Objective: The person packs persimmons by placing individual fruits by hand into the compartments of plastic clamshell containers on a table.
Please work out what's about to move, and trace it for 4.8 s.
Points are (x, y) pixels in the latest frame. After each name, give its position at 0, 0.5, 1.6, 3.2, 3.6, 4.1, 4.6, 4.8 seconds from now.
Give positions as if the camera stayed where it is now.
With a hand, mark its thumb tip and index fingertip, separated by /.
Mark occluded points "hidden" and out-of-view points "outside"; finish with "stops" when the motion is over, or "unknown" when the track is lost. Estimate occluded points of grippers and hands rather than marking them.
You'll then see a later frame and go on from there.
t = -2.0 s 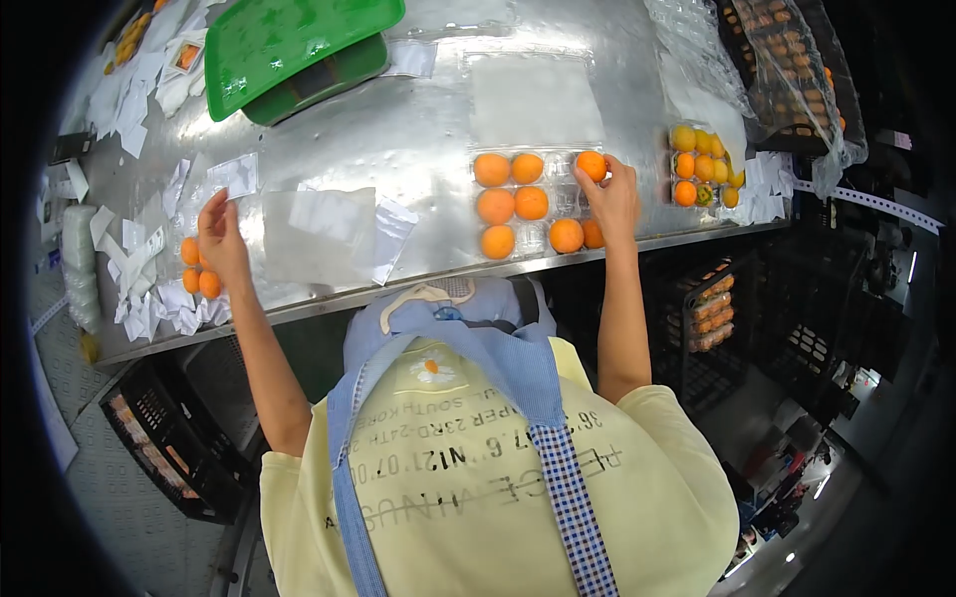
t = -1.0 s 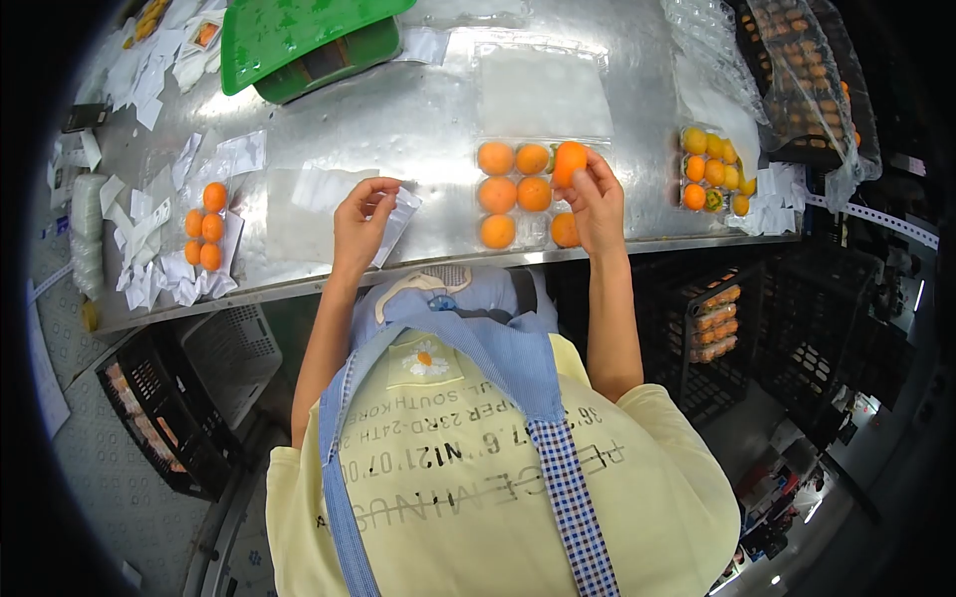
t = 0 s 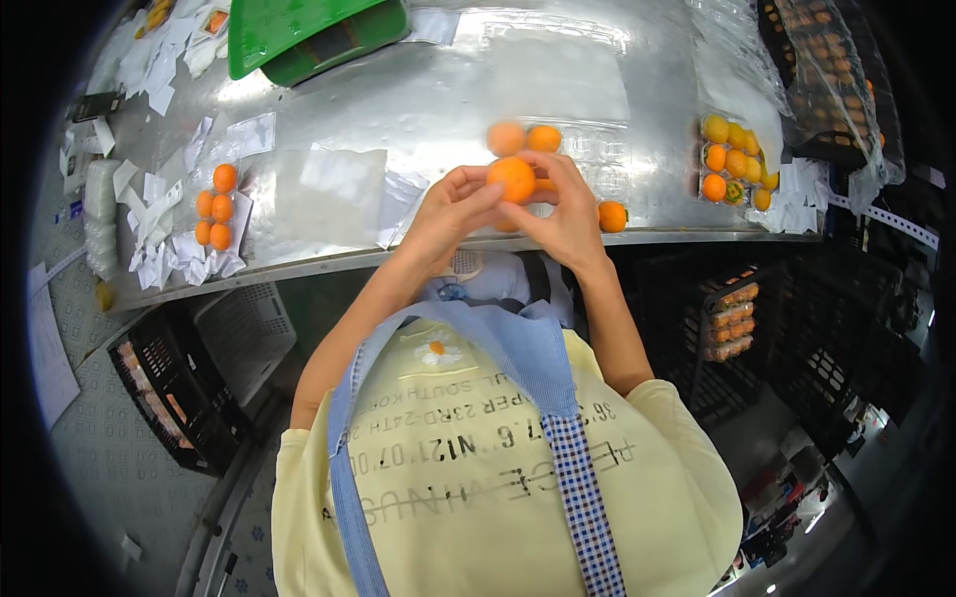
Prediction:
small orange persimmon: (511, 181) (621, 143) hidden (602, 144) stops
orange persimmon: (544, 139) (544, 139) (554, 126) (568, 142) stops
orange persimmon: (506, 139) (506, 139) (506, 139) (506, 139) (506, 139) (506, 139) (506, 139) (483, 138)
left hand: (495, 179)/(498, 173) (487, 187)/(484, 177) (475, 196)/(470, 184) unknown
right hand: (508, 205)/(523, 157) (615, 152)/(637, 132) (555, 130)/(566, 113) (598, 155)/(618, 141) (596, 155)/(624, 150) (557, 103)/(562, 88) (491, 144)/(495, 117) (489, 151)/(493, 121)

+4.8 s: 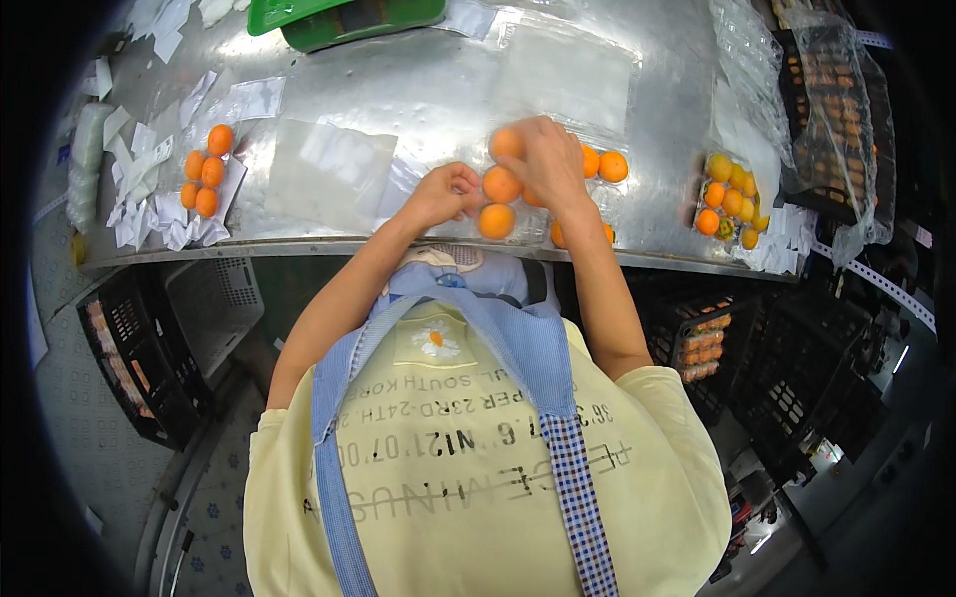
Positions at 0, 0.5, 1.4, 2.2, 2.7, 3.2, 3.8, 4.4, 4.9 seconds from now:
orange persimmon: (508, 145) (546, 145) hidden hidden hidden hidden hidden hidden hidden
pale orange persimmon: (500, 184) (500, 184) (500, 184) (510, 177) (796, 105) hidden hidden hidden hidden
orange persimmon: (533, 196) (533, 196) (533, 196) (533, 196) (533, 196) (533, 196) (534, 192) (505, 180) (498, 169)
left hand: (478, 200)/(477, 187) (479, 200)/(477, 187) (471, 191)/(474, 184) (474, 173)/(480, 168) (476, 174)/(482, 170) (477, 191)/(481, 184) (506, 183)/(510, 183) (485, 161)/(508, 174) (504, 196)/(488, 152)
right hand: (506, 157)/(516, 128) (541, 161)/(561, 122) (775, 111)/(768, 92) (500, 198)/(522, 160) (816, 130)/(799, 106) (614, 165)/(620, 137) (530, 221)/(548, 177) (538, 168)/(514, 154) (534, 174)/(523, 153)

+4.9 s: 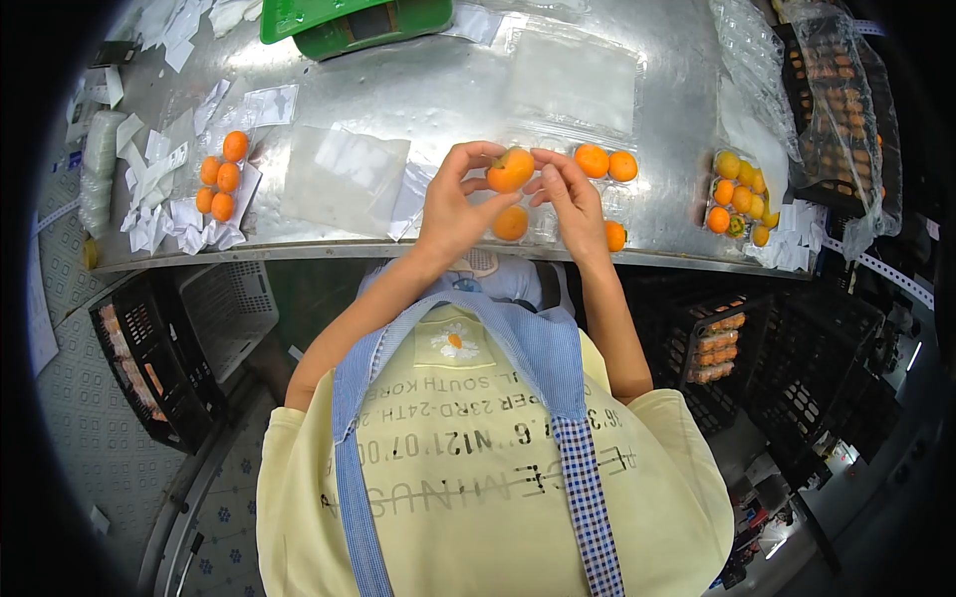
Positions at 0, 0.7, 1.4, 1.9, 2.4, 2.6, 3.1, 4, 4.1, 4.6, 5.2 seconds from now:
large orange persimmon: (580, 230) (580, 230) (580, 230) (580, 230) (582, 228) (582, 230) (537, 222) (584, 250) (582, 245) (583, 221) (555, 183)
small orange persimmon: (614, 236) (614, 236) (614, 236) (614, 236) (614, 236) (614, 236) (614, 236) (622, 221) (620, 218) (626, 213) (620, 204)
left hand: (516, 194)/(500, 152) (508, 196)/(496, 156) (517, 202)/(517, 165) (513, 201)/(516, 176) (514, 209)/(520, 189) (515, 211)/(520, 191) (542, 198)/(563, 208) (612, 214)/(623, 218) (612, 218)/(623, 211) (627, 236)/(623, 185) (548, 174)/(571, 162)
right hand: (545, 172)/(534, 153) (501, 198)/(525, 156) (887, 117)/(881, 103) (603, 242)/(616, 208) (590, 242)/(604, 215) (588, 246)/(598, 215) (574, 252)/(594, 203) (627, 239)/(632, 200) (634, 226)/(634, 195) (633, 224)/(628, 193) (621, 219)/(633, 190)

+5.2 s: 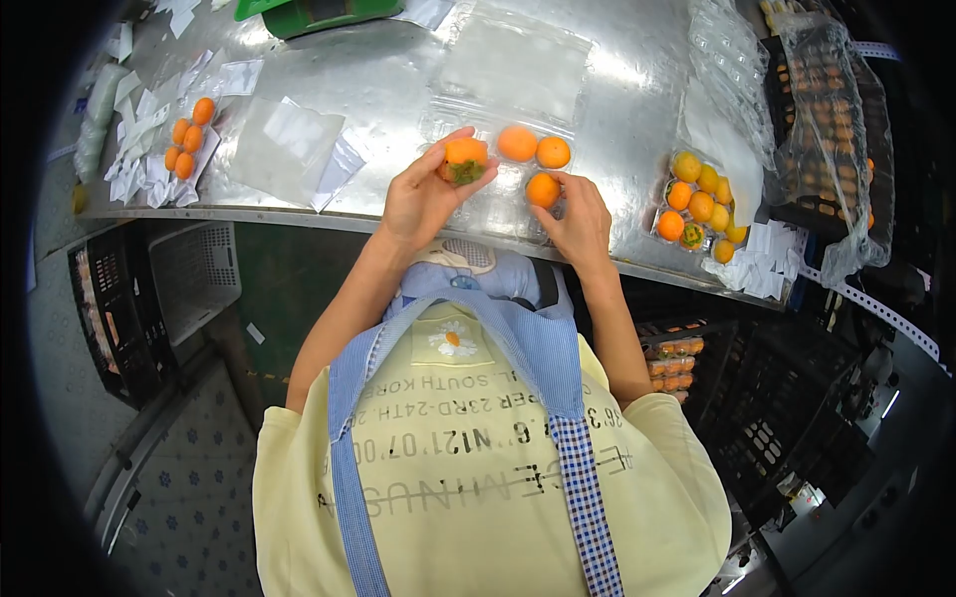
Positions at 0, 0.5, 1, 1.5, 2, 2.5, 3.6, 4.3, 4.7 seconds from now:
large orange persimmon: (465, 160) (486, 177) (504, 192) (521, 206) (517, 187) (517, 187) (526, 205) (533, 222) (497, 219)
left hand: (438, 140)/(474, 133) (486, 178)/(489, 141) (513, 220)/(508, 155) (520, 225)/(532, 178) (520, 212)/(518, 156) (493, 169)/(530, 190) (523, 196)/(531, 192) (437, 165)/(437, 148) (412, 193)/(410, 172)
right hand: (541, 206)/(557, 174) (544, 206)/(557, 173) (518, 212)/(533, 171) (529, 198)/(534, 178) (593, 183)/(587, 196) (567, 199)/(569, 162) (526, 232)/(538, 182) (532, 243)/(543, 202) (499, 239)/(505, 201)

